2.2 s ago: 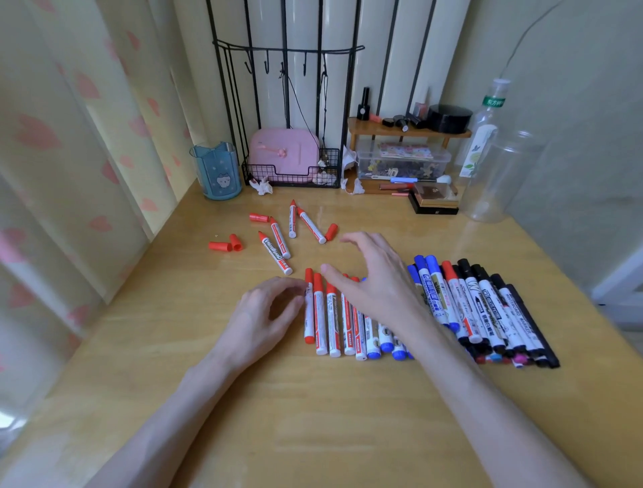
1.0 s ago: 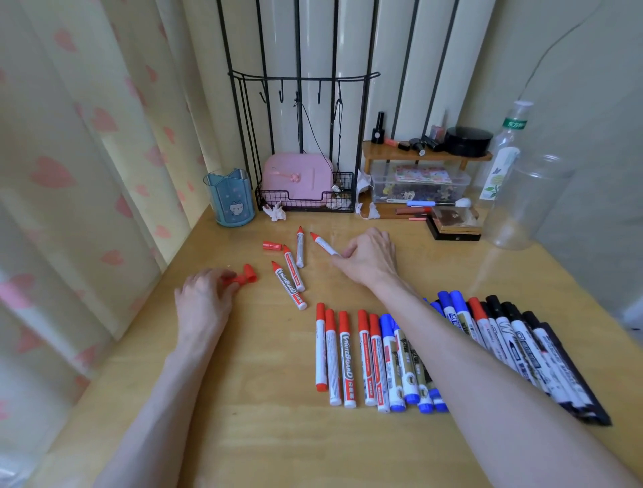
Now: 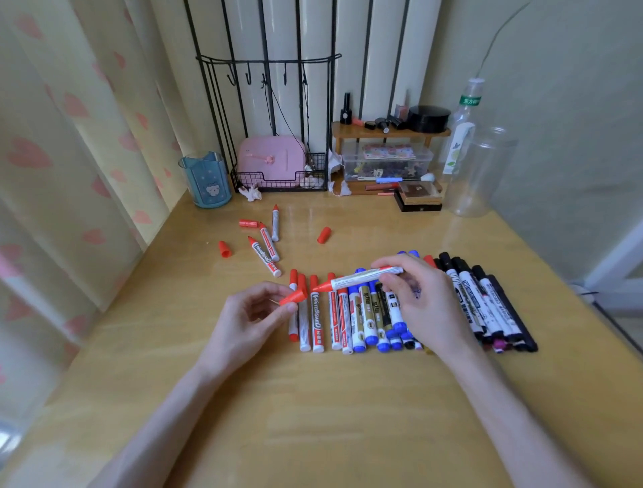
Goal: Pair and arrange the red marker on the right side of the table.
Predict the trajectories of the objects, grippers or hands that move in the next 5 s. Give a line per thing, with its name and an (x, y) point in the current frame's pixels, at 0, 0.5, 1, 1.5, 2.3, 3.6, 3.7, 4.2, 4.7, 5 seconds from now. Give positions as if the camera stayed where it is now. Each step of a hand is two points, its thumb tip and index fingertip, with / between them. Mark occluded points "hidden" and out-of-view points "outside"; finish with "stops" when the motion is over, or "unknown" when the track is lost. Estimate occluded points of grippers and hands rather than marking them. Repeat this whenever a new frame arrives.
red whiteboard marker: (358, 279) (346, 285) (330, 301) (324, 314) (333, 312) (309, 320) stops
red whiteboard marker: (264, 257) (264, 257) (264, 257) (264, 257) (264, 257) (261, 255) (261, 255) (278, 243) (348, 272) (338, 281)
red marker cap: (292, 298) (289, 299) (293, 304) (284, 292) (331, 281) hidden hidden (309, 282) stops
red marker cap: (224, 249) (224, 249) (224, 249) (224, 249) (224, 249) (214, 259) (214, 260) (217, 254) (282, 283) (292, 287)
white marker with red cap and red end: (293, 312) (293, 312) (293, 312) (293, 312) (303, 308) (279, 312) stops
left hand: (294, 306)/(294, 297) (292, 307)/(293, 299) (295, 305)/(301, 303) (284, 293)/(291, 283) (295, 310)/(302, 285) (219, 273)/(224, 259) (221, 276)/(228, 263) (238, 262)/(232, 262) (282, 293)/(287, 286) (288, 296)/(292, 287)
right hand: (387, 275)/(375, 269) (373, 281)/(359, 274) (359, 303)/(346, 289) (327, 323)/(335, 322) (337, 305)/(364, 323) (260, 266)/(275, 253) (260, 265)/(275, 258) (295, 247)/(302, 242) (383, 271)/(369, 265) (370, 278)/(356, 274)

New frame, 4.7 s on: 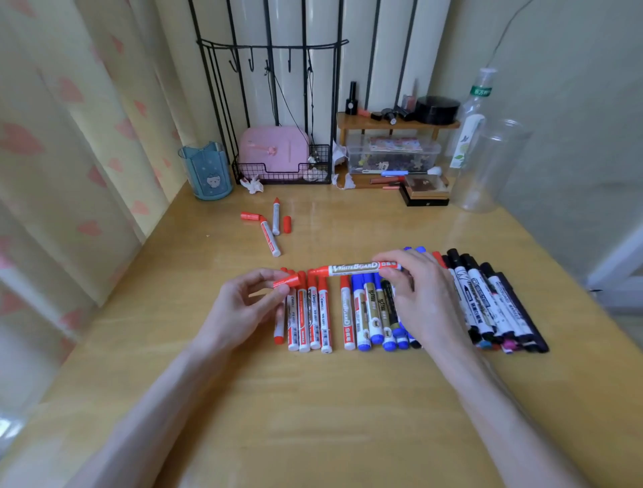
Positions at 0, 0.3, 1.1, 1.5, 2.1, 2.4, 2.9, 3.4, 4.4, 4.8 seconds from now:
red whiteboard marker: (354, 268) (343, 278) (314, 291) (335, 314) (339, 319) stops
red whiteboard marker: (269, 236) (269, 236) (269, 236) (269, 236) (269, 236) (269, 236) (270, 230) (306, 239) (327, 292) (317, 297)
red marker cap: (286, 281) (297, 285) (287, 264) (331, 282) hidden hidden hidden hidden (341, 281) (341, 281)
red marker cap: (249, 216) (249, 216) (249, 216) (249, 216) (249, 216) (249, 216) (242, 222) (250, 253) (288, 298) (279, 297)
left hand: (284, 289)/(290, 282) (291, 293)/(294, 283) (283, 276)/(286, 247) (267, 282)/(273, 271) (261, 269)/(268, 260) (229, 240)/(235, 217) (244, 223)/(237, 221) (256, 253)/(247, 253) (291, 304)/(295, 293) (280, 298)/(288, 292)
right hand: (389, 267)/(375, 261) (376, 275)/(361, 270) (321, 309)/(345, 320) (331, 312)/(357, 331) (287, 260)/(300, 246) (268, 244)/(282, 233) (271, 238)/(281, 239) (324, 249)/(325, 238) (372, 290)/(347, 275) (364, 304)/(339, 286)

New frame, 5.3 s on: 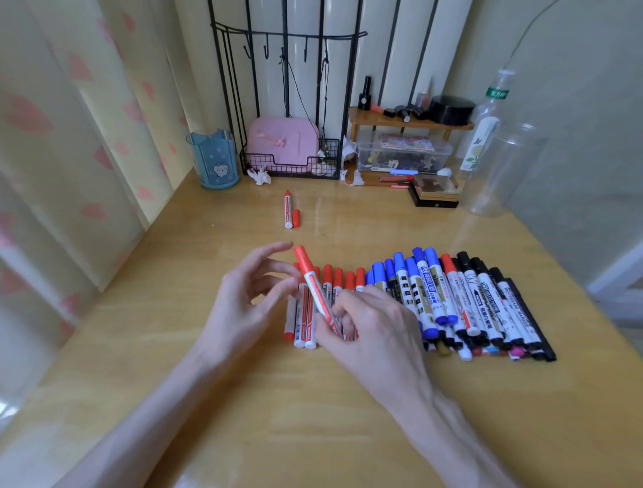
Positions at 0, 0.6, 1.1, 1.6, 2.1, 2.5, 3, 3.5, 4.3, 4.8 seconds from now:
red whiteboard marker: (318, 293) (344, 305) (320, 309) stops
red whiteboard marker: (287, 209) (287, 209) (287, 209) (287, 209) (293, 203) (309, 194) (331, 231) (366, 262) (337, 294) (331, 301)
red marker cap: (303, 260) (345, 272) (332, 274) (320, 275) stops
red marker cap: (296, 217) (296, 217) (296, 217) (296, 217) (287, 211) (294, 213) (289, 249) (293, 277) (303, 294) (299, 297)
white marker with red cap and red end: (290, 309) (289, 304) (284, 302) (284, 302) (264, 300) (261, 289) (259, 304) stops
left hand: (295, 280)/(293, 246) (291, 291)/(305, 281) (289, 280)/(303, 265) (288, 221)/(278, 209) (292, 214)/(276, 213) (303, 212)/(292, 228) (299, 251)/(300, 264) (291, 279)/(301, 285) (302, 299)/(308, 289) (295, 295)/(302, 288)
right hand: (322, 314)/(346, 325) (337, 307)/(366, 328) (317, 245)/(324, 230) (311, 232)/(317, 220) (317, 229)/(323, 220) (312, 219)/(317, 221) (326, 234)/(318, 249) (372, 271)/(369, 260) (359, 296)/(348, 281) (362, 312)/(344, 287)

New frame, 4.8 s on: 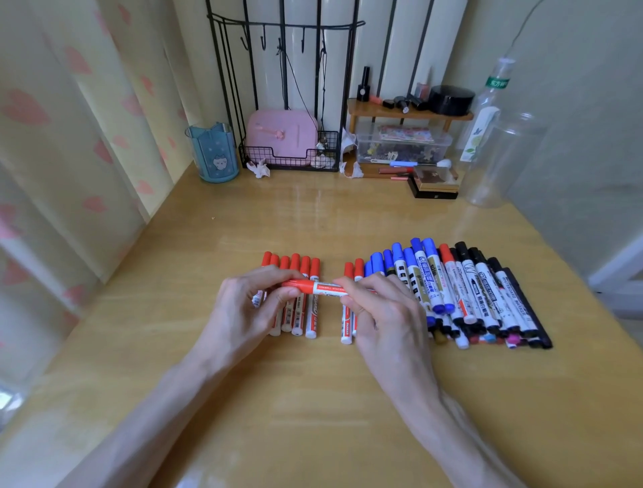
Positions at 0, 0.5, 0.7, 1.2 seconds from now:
red whiteboard marker: (288, 310) (288, 310) (288, 310) (307, 297)
red whiteboard marker: (312, 304) (312, 304) (312, 304) (327, 301)
red whiteboard marker: (330, 290) (328, 289) (338, 291) (337, 305)
red marker cap: (295, 262) (295, 262) (295, 262) (311, 265)
red marker cap: (315, 267) (315, 267) (315, 267) (330, 269)
red marker cap: (298, 287) (314, 266) (333, 265) (340, 273)
white marker with red cap and red end: (262, 277) (262, 277) (262, 277) (277, 289)
left hand: (294, 285)/(301, 277) (273, 268)/(278, 240) (260, 271)/(265, 252) (281, 291)/(294, 272)
right hand: (361, 301)/(343, 276) (328, 301)/(341, 307) (331, 294)/(351, 310) (338, 290)/(346, 300)

